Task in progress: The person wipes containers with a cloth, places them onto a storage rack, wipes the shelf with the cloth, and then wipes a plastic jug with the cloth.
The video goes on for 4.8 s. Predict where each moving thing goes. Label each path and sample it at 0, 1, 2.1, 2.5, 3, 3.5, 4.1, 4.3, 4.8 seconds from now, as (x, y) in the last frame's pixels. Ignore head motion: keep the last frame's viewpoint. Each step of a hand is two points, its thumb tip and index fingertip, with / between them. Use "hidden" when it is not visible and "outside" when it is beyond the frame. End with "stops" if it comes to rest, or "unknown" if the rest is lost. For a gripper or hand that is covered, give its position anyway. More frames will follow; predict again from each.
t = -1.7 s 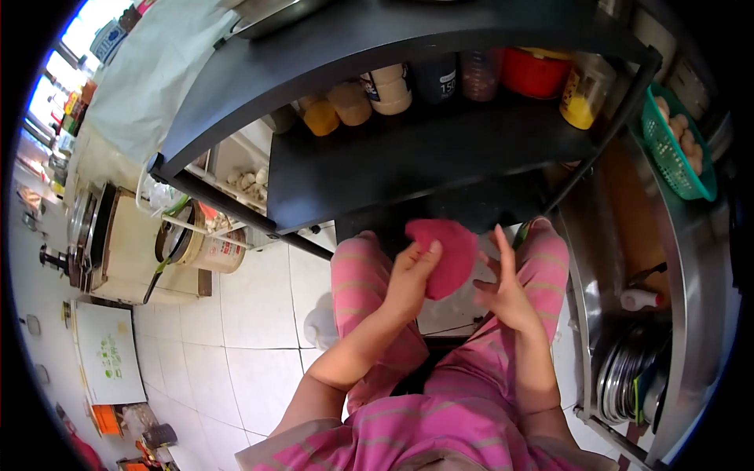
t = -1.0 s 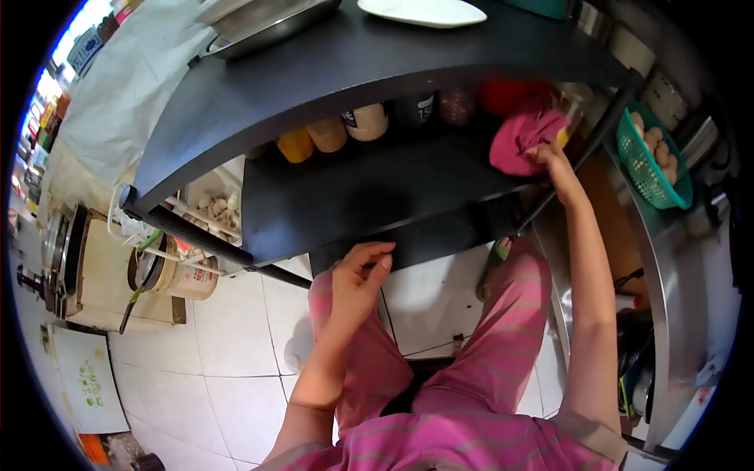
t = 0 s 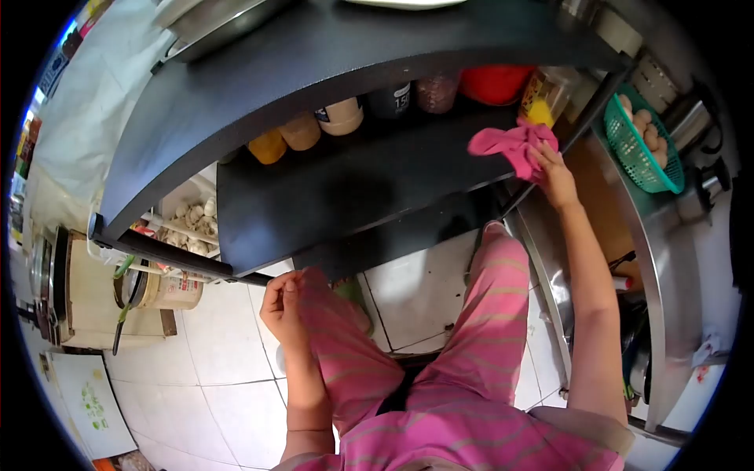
pink cloth: (516, 146) (500, 139) (222, 208) (198, 238) (228, 266) (160, 233) (614, 157) (547, 179) (498, 225)
left hand: (290, 281)/(295, 274) (326, 251)/(327, 241) (238, 343)/(235, 336) (238, 332)/(235, 324) (249, 339)/(247, 330) (278, 335)/(277, 325) (354, 308)/(358, 299) (461, 260)/(464, 252) (496, 248)/(497, 234)
right hand: (531, 173)/(522, 150) (488, 159)/(496, 145) (213, 204)/(217, 202) (193, 224)/(189, 220) (231, 270)/(228, 246) (194, 180)/(153, 158) (624, 165)/(637, 131) (572, 187)/(577, 156) (511, 228)/(508, 203)

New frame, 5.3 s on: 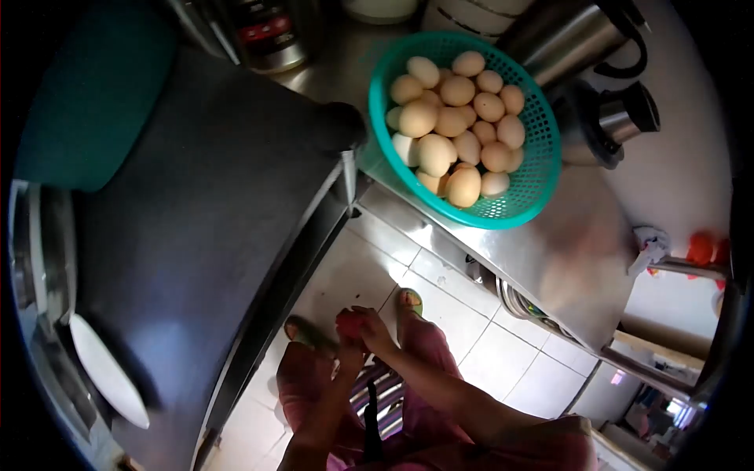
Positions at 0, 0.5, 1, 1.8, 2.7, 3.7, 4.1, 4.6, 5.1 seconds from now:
pink cloth: (349, 323) (427, 304) (399, 339) (319, 404) (293, 373) (269, 328) (266, 267) (293, 219) (277, 287)
left hand: (357, 330)/(352, 318) (441, 314)/(432, 296) (407, 342)/(394, 328) (315, 402)/(318, 394) (297, 382)/(295, 375) (275, 337)/(276, 332) (291, 317)/(278, 312) (302, 298)/(297, 295) (278, 325)/(276, 323)
right hand: (357, 324)/(353, 306) (436, 320)/(438, 293) (407, 348)/(401, 329) (307, 410)/(306, 395) (285, 370)/(282, 361) (258, 318)/(257, 316) (253, 251)/(250, 243) (287, 220)/(285, 206) (288, 291)/(273, 285)

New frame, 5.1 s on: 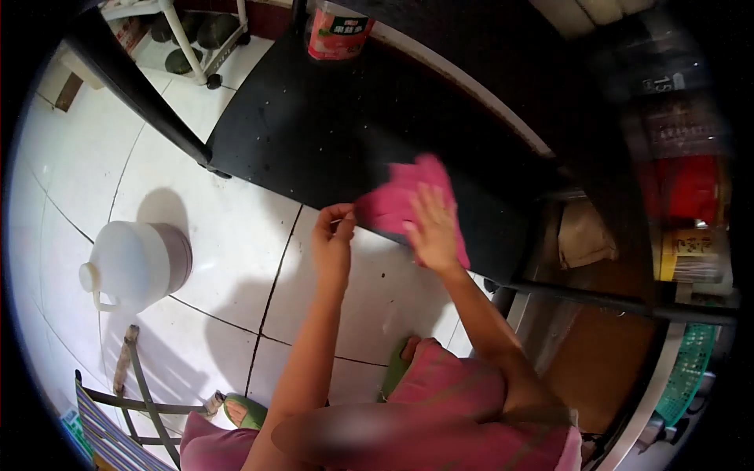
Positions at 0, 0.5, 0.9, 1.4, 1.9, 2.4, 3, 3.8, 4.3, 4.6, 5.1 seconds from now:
pink cloth: (412, 203) (463, 146) (396, 170) (377, 88) (297, 90) (261, 160) (316, 46) (439, 223) (315, 165) (486, 161) (475, 201)
clear plastic bottle with red label: (341, 25) (341, 25) (341, 25) (341, 12) (236, 57) stops
left hand: (349, 215)/(350, 209) (333, 226)/(335, 220) (355, 229)/(356, 224) (286, 225)/(287, 222) (277, 224)/(271, 216) (255, 219)/(249, 211) (260, 257)/(255, 249) (285, 224)/(284, 214) (306, 216)/(305, 208) (337, 229)/(335, 220) (406, 242)/(407, 216)
right hand: (408, 224)/(416, 194) (451, 142)/(461, 131) (397, 185)/(400, 160) (360, 88)/(371, 74) (281, 104)/(287, 79) (264, 183)/(254, 155) (293, 46)/(298, 29) (430, 250)/(427, 219) (311, 191)/(300, 161) (472, 163)/(481, 146) (464, 205)/(472, 186)

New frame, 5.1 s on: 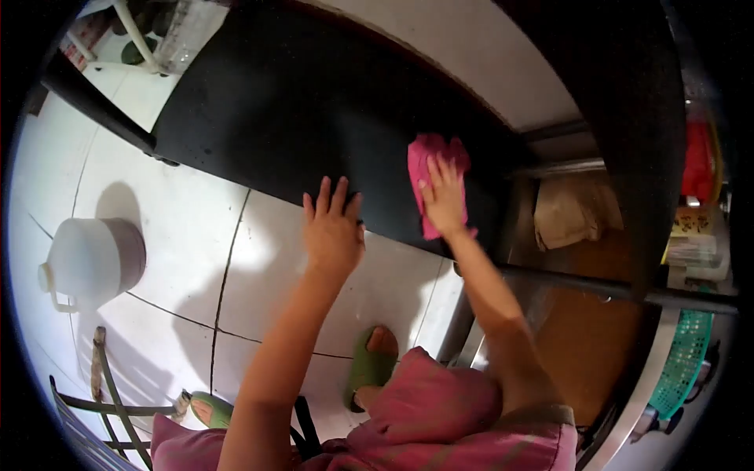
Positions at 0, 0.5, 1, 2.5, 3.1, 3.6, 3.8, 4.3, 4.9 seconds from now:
pink cloth: (437, 177) (494, 178) (571, 317) (639, 293) outside hidden hidden (133, 142) (65, 118)
left hand: (357, 223)/(357, 195) (352, 235)/(358, 207) (339, 239)/(345, 216) (381, 253)/(412, 249) unknown
right hand: (424, 182)/(434, 161) (489, 170)/(498, 170) (590, 336)/(587, 311) (613, 271)/(597, 252) unknown

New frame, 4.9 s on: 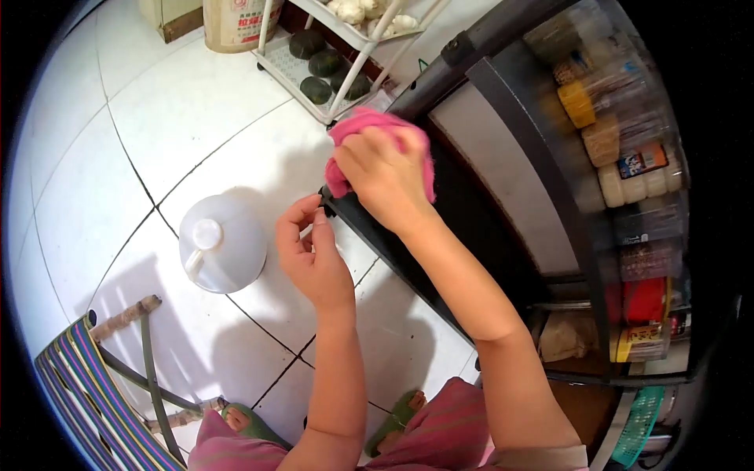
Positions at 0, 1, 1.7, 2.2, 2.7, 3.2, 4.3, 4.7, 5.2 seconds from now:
pink cloth: (379, 151) (504, 115) (535, 123) (509, 118) (509, 125) hidden (511, 131) (419, 261) (418, 166)
left hand: (319, 214)/(313, 199) (475, 123)/(440, 64) (490, 134)/(431, 51) (476, 148)/(433, 52) (474, 151)/(431, 53) (473, 150)/(431, 54) (370, 161)/(363, 136) (361, 266)/(357, 256) (347, 267)/(347, 257)
right hand: (353, 170)/(351, 157) (520, 96)/(523, 77) (553, 96)/(561, 81) (509, 102)/(503, 71) (513, 101)/(511, 71) unknown

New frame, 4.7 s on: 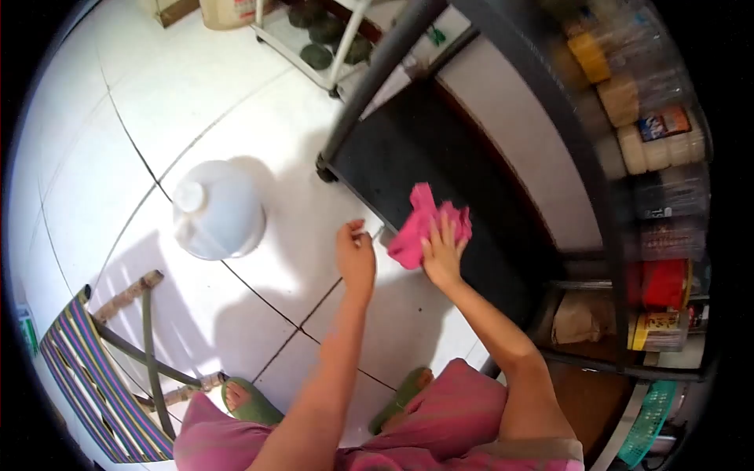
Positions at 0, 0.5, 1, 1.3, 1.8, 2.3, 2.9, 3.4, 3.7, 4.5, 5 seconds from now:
pink cloth: (426, 228) (426, 129) (516, 253) (464, 234) (531, 281) (495, 294) (550, 302) (533, 278) (515, 275) (416, 219) (383, 190)
left hand: (362, 232)/(358, 221) (346, 233)/(347, 222) (394, 244)/(395, 228) (437, 259)/(439, 235) (429, 267)/(437, 242) (427, 269)/(434, 248) (433, 267)/(436, 251) (442, 276)/(446, 262) (439, 265)/(441, 252) (212, 206)/(168, 196) (213, 211)/(184, 212)
right hand: (420, 239)/(431, 219) (416, 128)/(426, 106) (517, 247)/(535, 242) (452, 241)/(463, 218) (527, 278)/(543, 269) (483, 286)/(498, 280) (556, 299)/(561, 309) (526, 280)/(531, 274) (497, 282)/(504, 274) (397, 245)/(397, 234) (375, 222)/(373, 214)

